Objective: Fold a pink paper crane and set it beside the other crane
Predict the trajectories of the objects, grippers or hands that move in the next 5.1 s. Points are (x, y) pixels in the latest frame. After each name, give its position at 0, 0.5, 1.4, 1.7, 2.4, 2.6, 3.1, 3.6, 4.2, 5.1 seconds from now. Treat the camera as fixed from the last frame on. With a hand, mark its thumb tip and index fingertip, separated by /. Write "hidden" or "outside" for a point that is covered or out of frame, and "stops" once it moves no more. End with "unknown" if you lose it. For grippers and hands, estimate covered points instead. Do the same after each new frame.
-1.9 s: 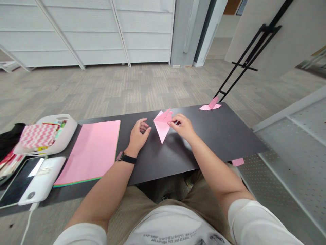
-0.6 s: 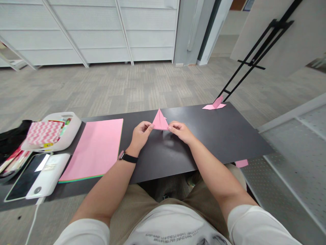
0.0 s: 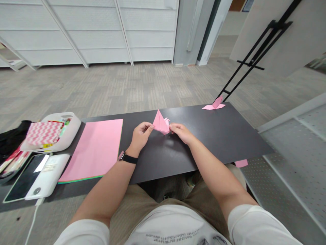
pink paper crane: (161, 124) (165, 126) (223, 113) (222, 113) (220, 112) stops
right hand: (169, 126)/(170, 133) (166, 133)/(167, 133) (227, 116)/(227, 116) (225, 119)/(226, 117) (223, 118)/(225, 117) (223, 118)/(225, 118) (223, 118)/(224, 118) (222, 118)/(224, 118) (222, 118)/(224, 118) (234, 116)/(235, 113)

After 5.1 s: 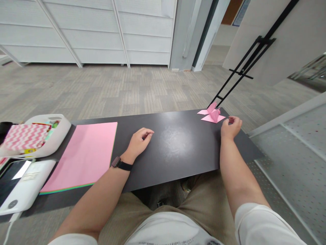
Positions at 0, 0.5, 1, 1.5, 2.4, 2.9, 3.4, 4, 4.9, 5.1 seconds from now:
pink paper sheet: (87, 154) (87, 154) (87, 154) (87, 154) (90, 152) (89, 150) (78, 144) (154, 130) (157, 131) (161, 132)
left hand: (151, 135)/(153, 134) (150, 135)/(153, 134) (150, 134)/(154, 134) (150, 134)/(154, 131) (96, 169)/(92, 163) (95, 172)/(95, 167) (68, 160)/(72, 159) (155, 146)/(156, 144) (153, 152)/(150, 142) (149, 156)/(148, 151)
right hand: (228, 121)/(228, 118) (216, 121)/(219, 119) (194, 115)/(194, 109) (158, 129)/(156, 127) (161, 128)/(158, 127) (161, 129)/(158, 127) (162, 126)/(161, 124) (176, 119)/(176, 115) (167, 134)/(164, 135) (171, 139)/(169, 141)

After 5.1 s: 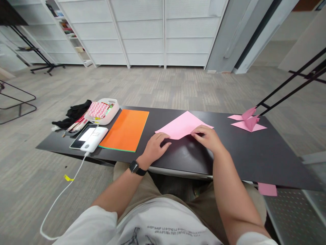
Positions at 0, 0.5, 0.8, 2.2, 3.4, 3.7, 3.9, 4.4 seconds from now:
pink paper sheet: (184, 125) (184, 130) (185, 130) (182, 128) (180, 130) (182, 133) stops
left hand: (170, 143)/(170, 139) (170, 146)/(171, 147) (166, 146)/(168, 144) (161, 140)/(162, 137) (183, 155)/(182, 140) (186, 160)/(186, 145) (186, 158)/(187, 144) (185, 156)/(186, 142)
right hand: (192, 134)/(191, 135) (190, 147)/(189, 149) (193, 144)/(194, 147) (193, 132)/(200, 138) (189, 129)/(190, 135) (188, 131)/(189, 133) (183, 130)/(187, 132) (183, 129)/(187, 130)

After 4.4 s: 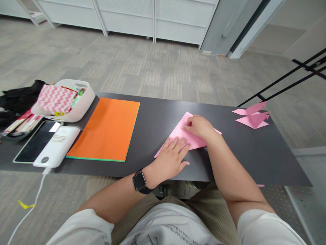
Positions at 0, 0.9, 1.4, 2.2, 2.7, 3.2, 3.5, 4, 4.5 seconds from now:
right hand: (184, 127)/(188, 128) (186, 122)/(190, 124) (186, 123)/(190, 124) (185, 121)/(191, 124) (185, 122)/(190, 124) (182, 124)/(189, 122) stops

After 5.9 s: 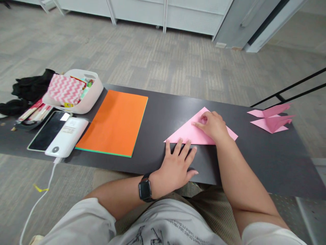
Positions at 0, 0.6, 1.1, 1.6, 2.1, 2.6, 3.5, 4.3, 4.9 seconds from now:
pink paper sheet: (200, 131) (200, 131) (200, 130) (200, 131) (200, 131) (201, 131) (201, 131) (196, 136) (195, 137)
right hand: (193, 121)/(201, 120) (193, 122)/(201, 120) (192, 121)/(201, 120) (193, 121)/(201, 120) (192, 120)/(201, 120) (192, 121)/(201, 120) (192, 121)/(201, 120) (187, 129)/(193, 123) (186, 129)/(192, 123)

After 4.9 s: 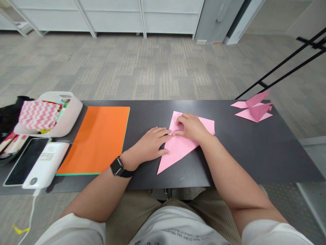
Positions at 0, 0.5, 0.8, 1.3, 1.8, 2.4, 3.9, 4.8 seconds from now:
pink paper sheet: (182, 140) (182, 140) (182, 140) (182, 140) (181, 135) (183, 132) stops
right hand: (173, 133)/(178, 126) (174, 133)/(178, 126) (174, 133)/(178, 126) (174, 134)/(177, 126) (175, 150)/(174, 149) (177, 171)/(171, 164) (181, 178)/(171, 171) (178, 178)/(172, 168)

